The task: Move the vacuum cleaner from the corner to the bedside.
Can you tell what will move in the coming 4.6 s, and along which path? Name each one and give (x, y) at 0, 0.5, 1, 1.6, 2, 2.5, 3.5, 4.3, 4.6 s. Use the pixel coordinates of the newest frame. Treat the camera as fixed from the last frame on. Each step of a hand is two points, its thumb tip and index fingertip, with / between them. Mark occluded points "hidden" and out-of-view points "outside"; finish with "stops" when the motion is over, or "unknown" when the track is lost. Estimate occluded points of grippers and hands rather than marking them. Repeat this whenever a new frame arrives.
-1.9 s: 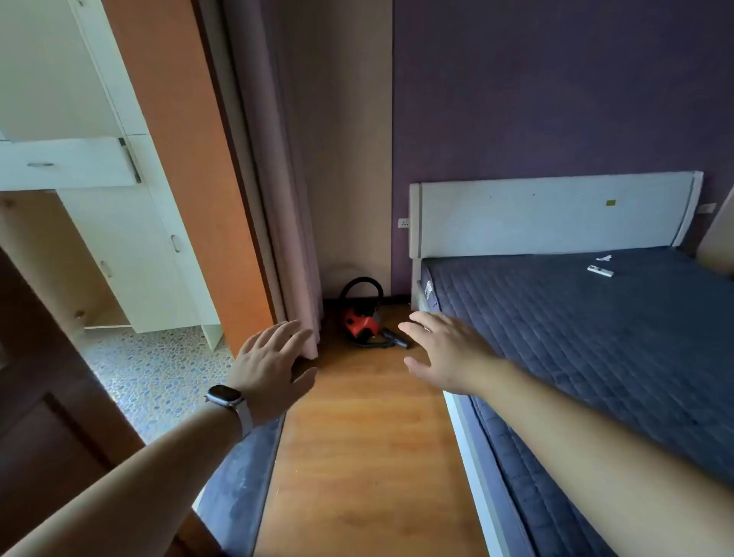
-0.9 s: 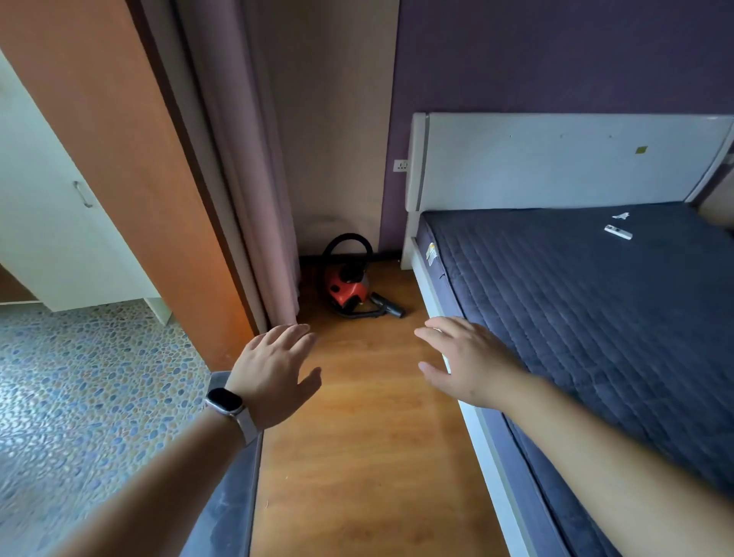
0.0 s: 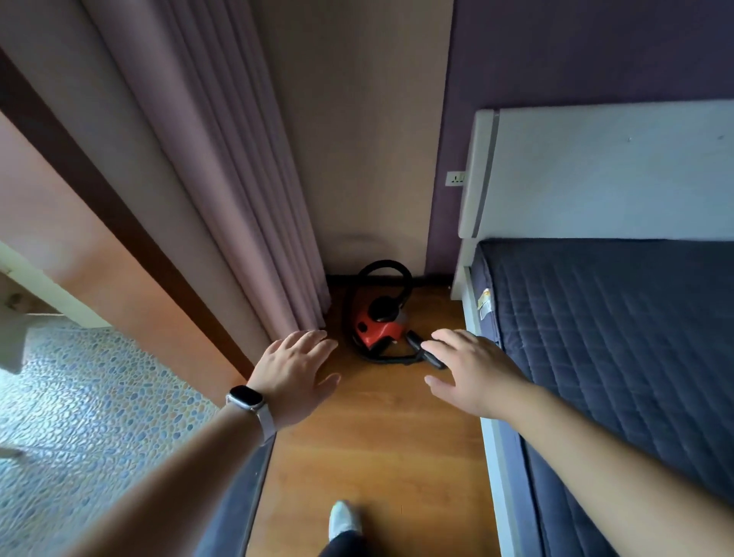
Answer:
left hand: (340, 372)/(335, 338) (339, 274)/(341, 257) (353, 265)/(355, 256) (356, 325)/(355, 321) (351, 327)/(346, 317) (358, 315)/(353, 317) (388, 286)/(389, 285) (389, 303)/(381, 307) (383, 291)/(376, 296)
right hand: (425, 374)/(423, 340) (404, 279)/(407, 269) (389, 264)/(394, 258) (373, 320)/(373, 317) (366, 319)/(364, 314) (369, 313)/(368, 307) (398, 292)/(402, 289) (398, 285)/(402, 285) (392, 273)/(397, 272)

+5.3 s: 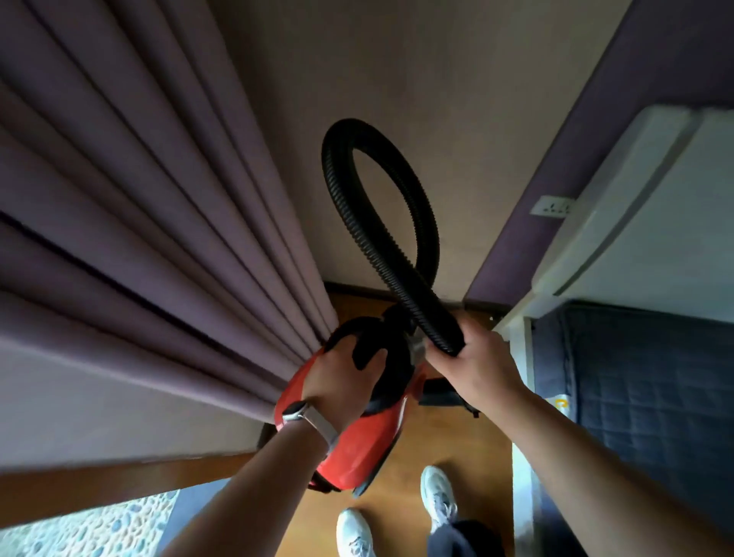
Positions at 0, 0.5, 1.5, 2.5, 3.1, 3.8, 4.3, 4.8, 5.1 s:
red vacuum cleaner with black hose: (361, 411) outside hidden hidden hidden hidden hidden hidden hidden
left hand: (383, 346)/(367, 344) (346, 398)/(313, 394) unknown
right hand: (425, 345)/(435, 330) (390, 365)/(397, 347) unknown

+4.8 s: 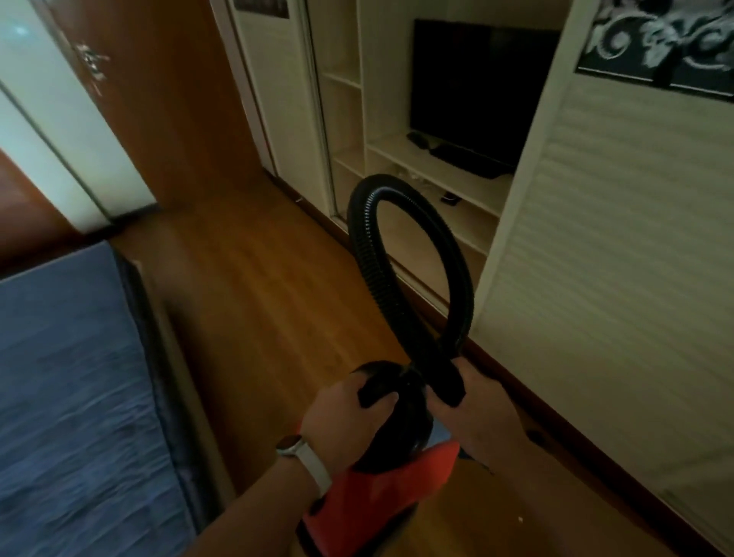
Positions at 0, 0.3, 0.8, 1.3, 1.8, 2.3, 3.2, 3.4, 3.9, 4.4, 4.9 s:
red vacuum cleaner with black hose: (384, 457) (342, 343) (256, 249) (214, 203) (180, 176) (139, 159) (94, 133) (83, 128) (47, 134) outside outside
left hand: (396, 391)/(387, 387) (361, 299)/(353, 305) (270, 216)/(263, 225) (214, 173)/(208, 182) (173, 155)/(169, 160) (142, 142)/(138, 150) (90, 123)/(88, 127) (76, 118)/(73, 124) (43, 123)/(40, 126) outside outside
right hand: (424, 391)/(434, 380) (377, 296)/(385, 289) (299, 214)/(301, 207) (251, 173)/(252, 171) (202, 148)/(203, 141) (164, 129)/(167, 127) (111, 116)/(109, 110) (97, 110)/(98, 105) (65, 115)/(64, 111) (2, 115)/(0, 111) outside

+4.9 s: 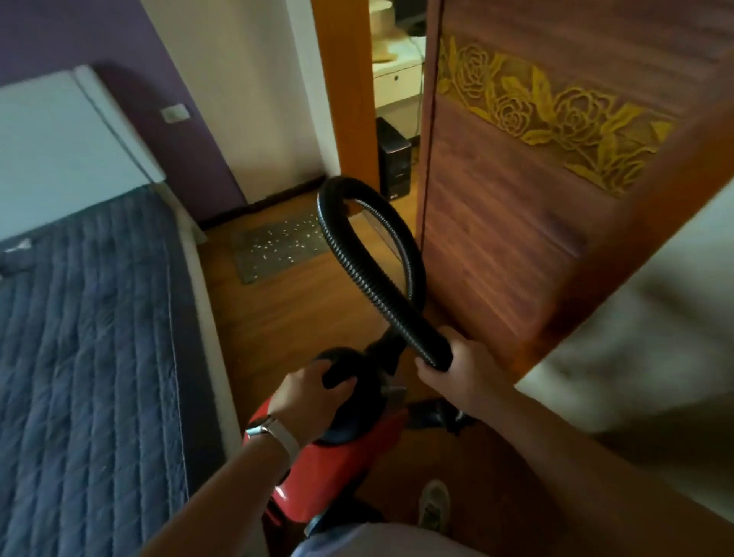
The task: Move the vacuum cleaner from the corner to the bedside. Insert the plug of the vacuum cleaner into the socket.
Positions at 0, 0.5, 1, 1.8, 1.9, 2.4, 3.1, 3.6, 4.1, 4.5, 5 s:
red vacuum cleaner with black hose: (333, 439) (297, 326) (237, 243) (207, 189) (203, 188) (189, 205) (229, 262) (233, 279) (235, 284) stops
left hand: (353, 377)/(341, 374) (310, 283)/(304, 285) (254, 215)/(250, 223) (209, 172)/(204, 183) (206, 170)/(202, 182) (200, 196)/(198, 205) (229, 253)/(229, 256) (230, 275)/(231, 275) (234, 284)/(230, 284) (232, 315)/(225, 316) (241, 321)/(238, 328)
right hand: (417, 362)/(425, 352) (366, 257)/(375, 251) (297, 193)/(301, 186) (236, 157)/(238, 153) (230, 160)/(233, 156) (210, 181)/(213, 177) (233, 246)/(236, 245) (223, 269)/(224, 267) (228, 275)/(228, 272) (228, 283)/(229, 277) (229, 286)/(231, 281)

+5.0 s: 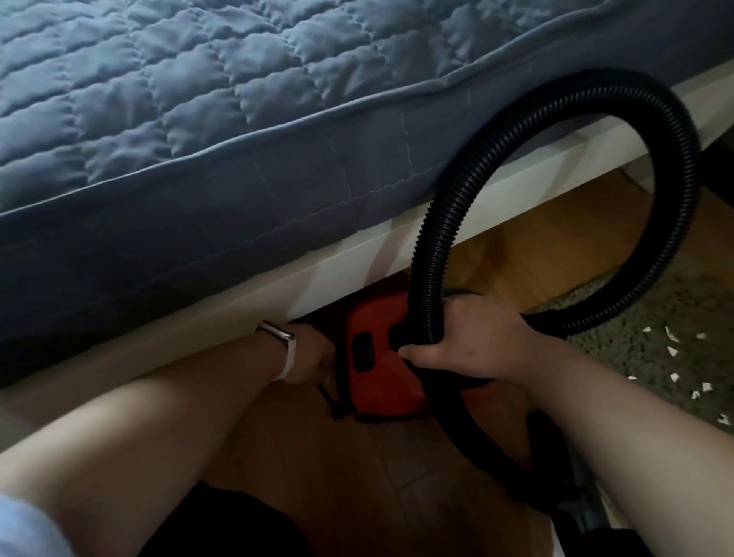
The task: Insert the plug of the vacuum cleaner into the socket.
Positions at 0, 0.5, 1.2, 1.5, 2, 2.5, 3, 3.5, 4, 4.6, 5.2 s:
red vacuum cleaner with black hose: (401, 362) (424, 374) (501, 368) (509, 357) (515, 379) (500, 377) (457, 391) (438, 369) (492, 385) (524, 368) (508, 381)
black power cord with plug: (333, 397) (342, 414) (379, 408) (372, 358) (458, 240) (336, 428) (319, 397) (351, 392) (338, 385) (355, 360) (340, 369)
left hand: (331, 378)/(319, 369) (338, 364)/(302, 357) (375, 392)/(342, 389) (356, 344)/(335, 350) (420, 171)/(418, 210) (394, 396)/(378, 387) (365, 380)/(353, 381) (357, 381)/(351, 369) (382, 346)/(388, 336) (388, 300)/(378, 320) (357, 338)/(355, 342)
right hand: (397, 349)/(440, 343) (435, 342)/(488, 356) (531, 317)/(578, 341) (545, 312)/(565, 326) (540, 338)/(584, 354) (517, 334)/(559, 346) (446, 350)/(507, 362) (447, 331)/(500, 346) (525, 354)/(544, 343) (570, 306)/(571, 302) (556, 314)/(572, 316)

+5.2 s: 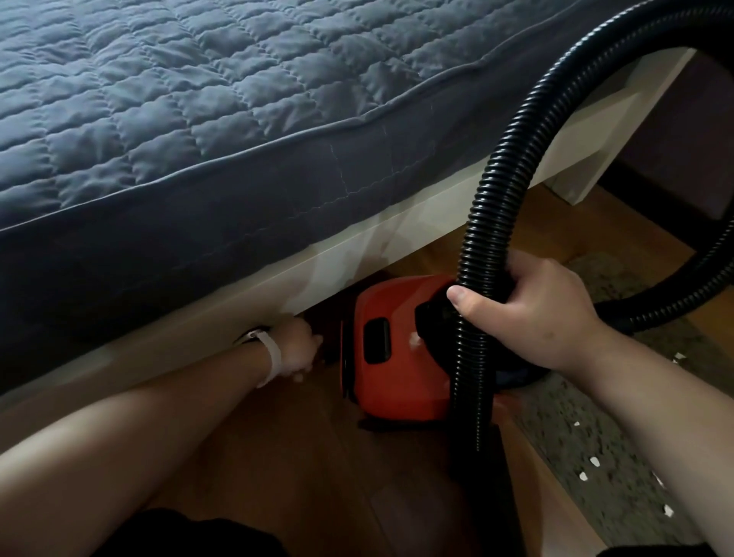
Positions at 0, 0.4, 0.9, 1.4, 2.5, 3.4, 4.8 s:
red vacuum cleaner with black hose: (424, 349) (434, 346) (432, 344) (439, 330) (437, 336) (453, 327) (465, 331)
black power cord with plug: (300, 372) (304, 289) (300, 394) (302, 390) (306, 388) (315, 356) (351, 333)
left hand: (316, 344)/(316, 349) (311, 235)/(329, 246) (359, 357)/(333, 374) (363, 365)/(353, 359) (351, 300)/(367, 311) (370, 308)/(348, 309) (370, 274)/(371, 290)
right hand: (451, 288)/(471, 292) (462, 283)/(480, 287) (456, 277)/(479, 286) (469, 259)/(488, 271) (483, 265)/(494, 266) (494, 261)/(499, 258) (509, 261)/(515, 256)

